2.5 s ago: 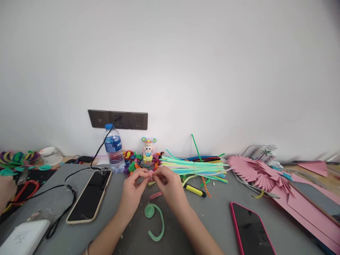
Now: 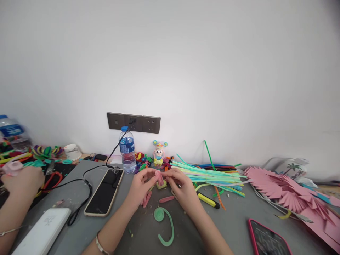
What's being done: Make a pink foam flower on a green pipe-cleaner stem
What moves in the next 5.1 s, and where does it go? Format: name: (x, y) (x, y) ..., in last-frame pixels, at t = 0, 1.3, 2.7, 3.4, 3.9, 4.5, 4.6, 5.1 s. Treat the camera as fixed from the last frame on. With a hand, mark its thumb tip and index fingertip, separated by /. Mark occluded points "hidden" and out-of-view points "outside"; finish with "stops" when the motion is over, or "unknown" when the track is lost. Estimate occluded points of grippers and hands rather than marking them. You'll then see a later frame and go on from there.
pink pipe-cleaner flower bud: (159, 177) (145, 166) (159, 179) (160, 181) (160, 181) (158, 176) (159, 177) (159, 180)
folded pink pipe-cleaner petal: (144, 199) (147, 199) (168, 172) (166, 177) (164, 180) (166, 174) (164, 173) (162, 178)
left hand: (158, 175)/(158, 174) (144, 164)/(144, 163) (159, 177)/(159, 176) (160, 179)/(161, 178) (159, 178)/(160, 177) (157, 173)/(157, 174) (157, 174)/(157, 174) (160, 176)/(160, 176)
right hand: (168, 176)/(161, 177) (155, 198)/(150, 200) (171, 171)/(167, 168) (168, 174)/(169, 178) (166, 179)/(164, 181) (168, 174)/(167, 179) (165, 176)/(166, 180) (163, 180)/(164, 183)

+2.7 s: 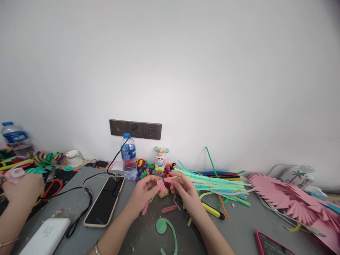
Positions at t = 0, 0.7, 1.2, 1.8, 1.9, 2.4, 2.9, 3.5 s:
folded pink pipe-cleaner petal: (170, 180) (169, 186) (166, 188) (169, 182) (167, 181) (164, 186) stops
right hand: (173, 179)/(170, 176) (171, 182)/(171, 186) (168, 188)/(167, 190) (170, 182)/(170, 187) (167, 184)/(168, 189) (165, 188)/(167, 191) (163, 189)/(167, 191) (165, 185)/(166, 189)

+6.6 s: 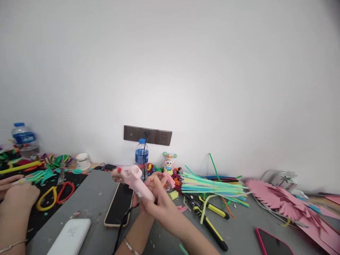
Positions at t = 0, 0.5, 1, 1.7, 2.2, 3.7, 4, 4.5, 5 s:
pink hot glue gun: (142, 181) (191, 183) (194, 184) (190, 189) (188, 189) (189, 188) stops

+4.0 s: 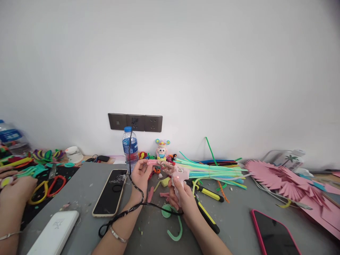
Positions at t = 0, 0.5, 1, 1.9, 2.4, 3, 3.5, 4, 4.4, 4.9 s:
pink pipe-cleaner flower bud: (152, 162) (153, 162) (153, 161) (153, 161) (156, 163) (165, 170) (160, 165) (155, 162) (159, 165) (158, 165)
pink hot glue gun: (178, 176) (180, 175) (180, 174) (180, 174) (183, 175) (54, 187) (70, 189) (86, 189) stops
folded pink pipe-cleaner petal: (150, 194) (150, 194) (150, 194) (150, 194) (150, 194) (150, 194) (150, 194) (150, 194) (150, 197) (177, 166)
left hand: (152, 164)/(149, 163) (152, 163)/(147, 162) (151, 163)/(147, 163) (151, 163)/(146, 163) (152, 162)/(150, 162) (160, 170)/(154, 168) (157, 166)/(154, 166) (154, 163)/(151, 163) (157, 167)/(154, 165) (156, 165)/(153, 165)
right hand: (176, 177)/(169, 186) (177, 176)/(170, 186) (176, 177)/(170, 187) (176, 176)/(168, 182) (181, 178)/(167, 178) (56, 206)/(71, 187) (75, 213)/(70, 203) (155, 192)/(150, 196) (150, 197)/(150, 199) (175, 165)/(175, 166)

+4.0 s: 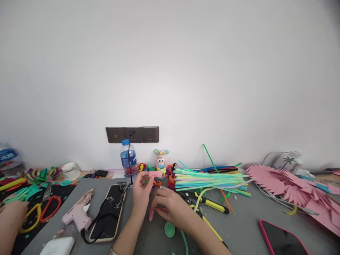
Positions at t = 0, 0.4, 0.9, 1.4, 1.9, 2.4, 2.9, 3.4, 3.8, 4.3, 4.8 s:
pink pipe-cleaner flower bud: (155, 174) (159, 177) (158, 177) (163, 181) (163, 181) (164, 183) stops
folded pink pipe-cleaner petal: (151, 213) (151, 214) (177, 177) (174, 176) (170, 179) (168, 182) (167, 184) stops
left hand: (154, 176)/(151, 176) (157, 179)/(154, 178) (156, 178)/(153, 177) (160, 180)/(157, 180) (161, 180)/(159, 179) (162, 181)/(160, 180) (163, 183)/(162, 182) (164, 183)/(163, 182) (166, 185)/(164, 183) (165, 186)/(164, 185) (166, 186)/(164, 186)
right hand: (156, 208)/(152, 213) (152, 214)/(152, 216) (175, 177)/(175, 178) (177, 177)/(177, 177) (171, 178)/(174, 184) (169, 181)/(173, 187) (168, 183)/(170, 186) stops

